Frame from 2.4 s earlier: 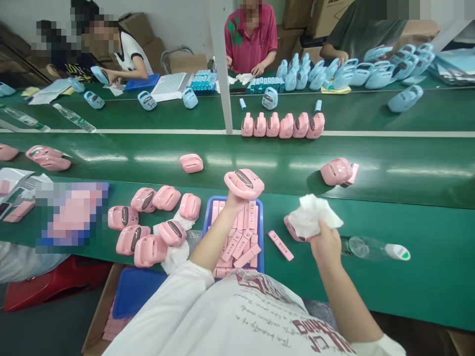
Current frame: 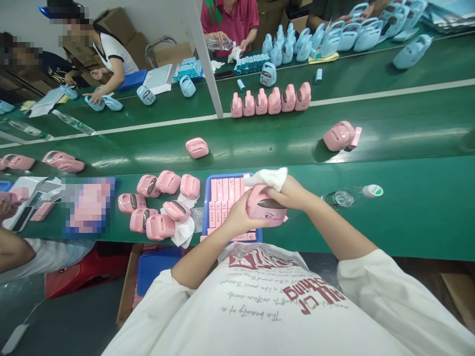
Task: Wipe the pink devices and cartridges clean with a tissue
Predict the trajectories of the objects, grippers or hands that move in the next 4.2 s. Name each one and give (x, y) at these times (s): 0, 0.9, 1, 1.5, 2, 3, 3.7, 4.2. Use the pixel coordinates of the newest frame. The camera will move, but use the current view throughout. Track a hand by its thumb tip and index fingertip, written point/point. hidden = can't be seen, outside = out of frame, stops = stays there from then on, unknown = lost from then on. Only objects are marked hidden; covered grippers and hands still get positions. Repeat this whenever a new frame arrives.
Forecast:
white tissue: hidden (292, 192) (296, 201) (304, 198) (273, 149) (278, 211) (238, 157) (244, 165)
pink device with handle: (266, 206) (252, 191) (252, 189) (240, 186) (221, 186) (217, 180) (228, 181) (242, 190)
pink device with handle: (283, 190) (283, 190) (283, 190) (290, 189) (266, 151) (264, 140) stops
pink cartridge: (275, 211) (275, 211) (275, 211) (275, 211) (275, 211) (272, 192) (257, 151) (257, 151)
left hand: (271, 222)/(262, 191) (242, 204)/(243, 186) (238, 196)/(247, 188) (221, 186)/(242, 185) (207, 189)/(224, 186) (201, 184)/(222, 177) (221, 186)/(222, 180) (241, 196)/(234, 183)

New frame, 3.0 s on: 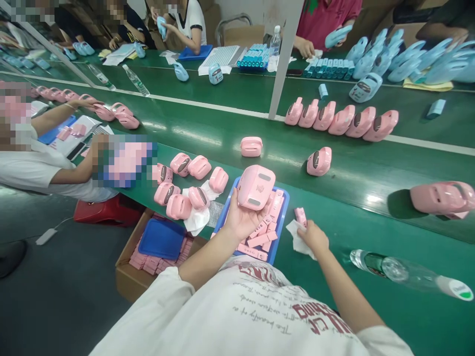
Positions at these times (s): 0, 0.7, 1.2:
white tissue: (298, 238) (287, 172) (292, 184)
pink device with handle: (255, 188) (268, 195) (280, 210)
pink cartridge: (301, 217) (311, 173) (311, 173)
left hand: (238, 186)/(260, 186) (260, 197)/(260, 189) (280, 219)/(273, 199)
right hand: (299, 228)/(303, 227) (294, 183)/(284, 176) (301, 202)/(289, 190)

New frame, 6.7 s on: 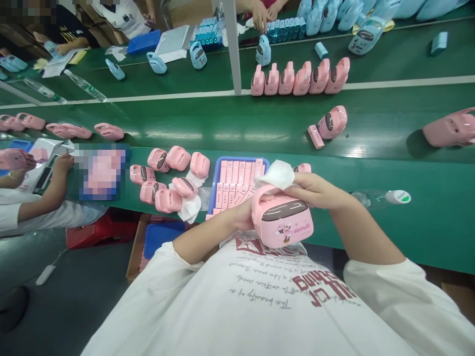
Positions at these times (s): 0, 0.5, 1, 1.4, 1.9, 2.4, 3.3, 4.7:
white tissue: (277, 175) (256, 197) (281, 184) (289, 168) (293, 154) (273, 183) (297, 198) hidden
pink device with handle: (283, 217) (272, 197) (264, 181) (276, 193) (274, 178) (278, 187) (283, 198) (288, 199)
pink cartridge: hidden hidden hidden hidden hidden hidden (258, 170) (278, 200)
right hand: (283, 189)/(270, 192) (262, 221)/(258, 220) (282, 201)/(270, 186) (283, 169)/(274, 170) (304, 159)/(287, 158) (267, 204)/(264, 187) (284, 201)/(294, 195) unknown

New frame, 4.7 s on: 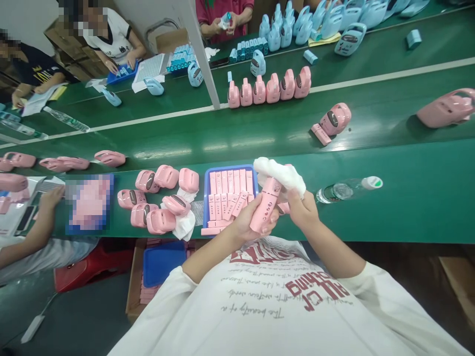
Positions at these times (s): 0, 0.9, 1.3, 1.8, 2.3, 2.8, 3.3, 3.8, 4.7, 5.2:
white tissue: hidden (315, 213) (316, 215) (315, 215) (298, 206) (288, 209) (269, 178) (278, 197) (279, 207) (312, 221)
pink cartridge: (265, 205) hidden hidden (279, 230) (258, 201) (256, 202) (257, 194) (256, 191) (263, 197) (251, 198)
left hand: (263, 192)/(277, 207) (273, 232)/(275, 229) unknown

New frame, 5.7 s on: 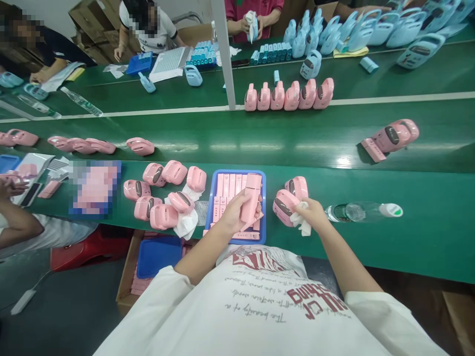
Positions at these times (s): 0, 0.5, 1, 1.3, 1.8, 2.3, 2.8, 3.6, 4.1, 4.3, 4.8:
white tissue: (301, 220) (272, 161) (268, 158) (276, 174) (288, 212) (292, 220) (297, 222) (288, 191) (264, 193) (250, 204) (286, 204)
pink device with handle: (286, 207) (266, 145) (261, 140) (273, 143) stops
pink cartridge: (251, 198) (245, 147) (255, 148) stops
pink cartridge: hidden hidden hidden hidden hidden (242, 196) (272, 219) (272, 224) (253, 205) (264, 212) (276, 208)
left hand: (252, 193)/(259, 192) (254, 152)/(251, 152) (249, 180)/(248, 175) (252, 191)/(250, 183) (256, 188)/(250, 182) (253, 202)/(249, 199) (276, 207)/(293, 199) (247, 193)/(284, 198) (243, 196)/(260, 195) (265, 222)/(264, 207) (234, 219)/(234, 212)
right hand: (292, 206)/(297, 211) (267, 148)/(270, 149) (264, 150)/(265, 146) (277, 167)/(278, 168) (289, 203)/(286, 202) (294, 210)/(292, 208) (307, 211)/(299, 205) (287, 218)/(278, 199) (257, 215)/(255, 196) (256, 215)/(254, 211) (280, 198)/(282, 205)

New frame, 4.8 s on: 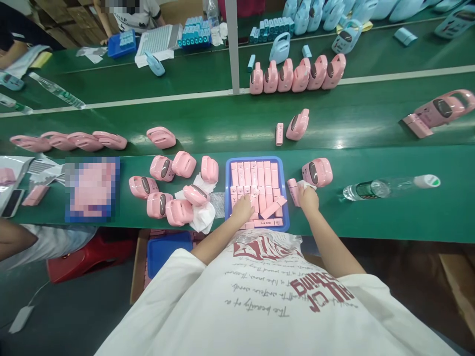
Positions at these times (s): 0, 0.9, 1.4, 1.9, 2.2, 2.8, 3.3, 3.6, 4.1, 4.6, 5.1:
white tissue: (305, 187) (277, 174) (303, 199) (300, 201) (301, 196) (301, 206) (296, 175) (281, 177) (286, 215) (311, 215) (311, 208)
pink cartridge: (248, 205) (276, 206) (283, 203) (277, 190) (276, 187) (284, 196) (274, 197) (273, 202) (280, 192) (306, 199) (302, 198)
left hand: (253, 208)/(251, 200) (254, 201)/(280, 191) (280, 202)/(283, 187) (284, 206)/(270, 180) (283, 203)/(270, 178) (280, 194)/(281, 180) (257, 173)/(283, 183) (259, 176)/(285, 189) (279, 190)/(285, 187) (235, 204)/(230, 191) (238, 205)/(233, 194)
right hand: (299, 181)/(300, 189) (293, 182)/(279, 173) (319, 177)/(306, 173) (287, 188)/(280, 195) (291, 183)/(284, 189) (288, 194)/(288, 202) (302, 182)/(295, 160) (281, 189)/(270, 171) (280, 190)/(279, 190) (303, 198)/(306, 199) (311, 201)/(309, 194)

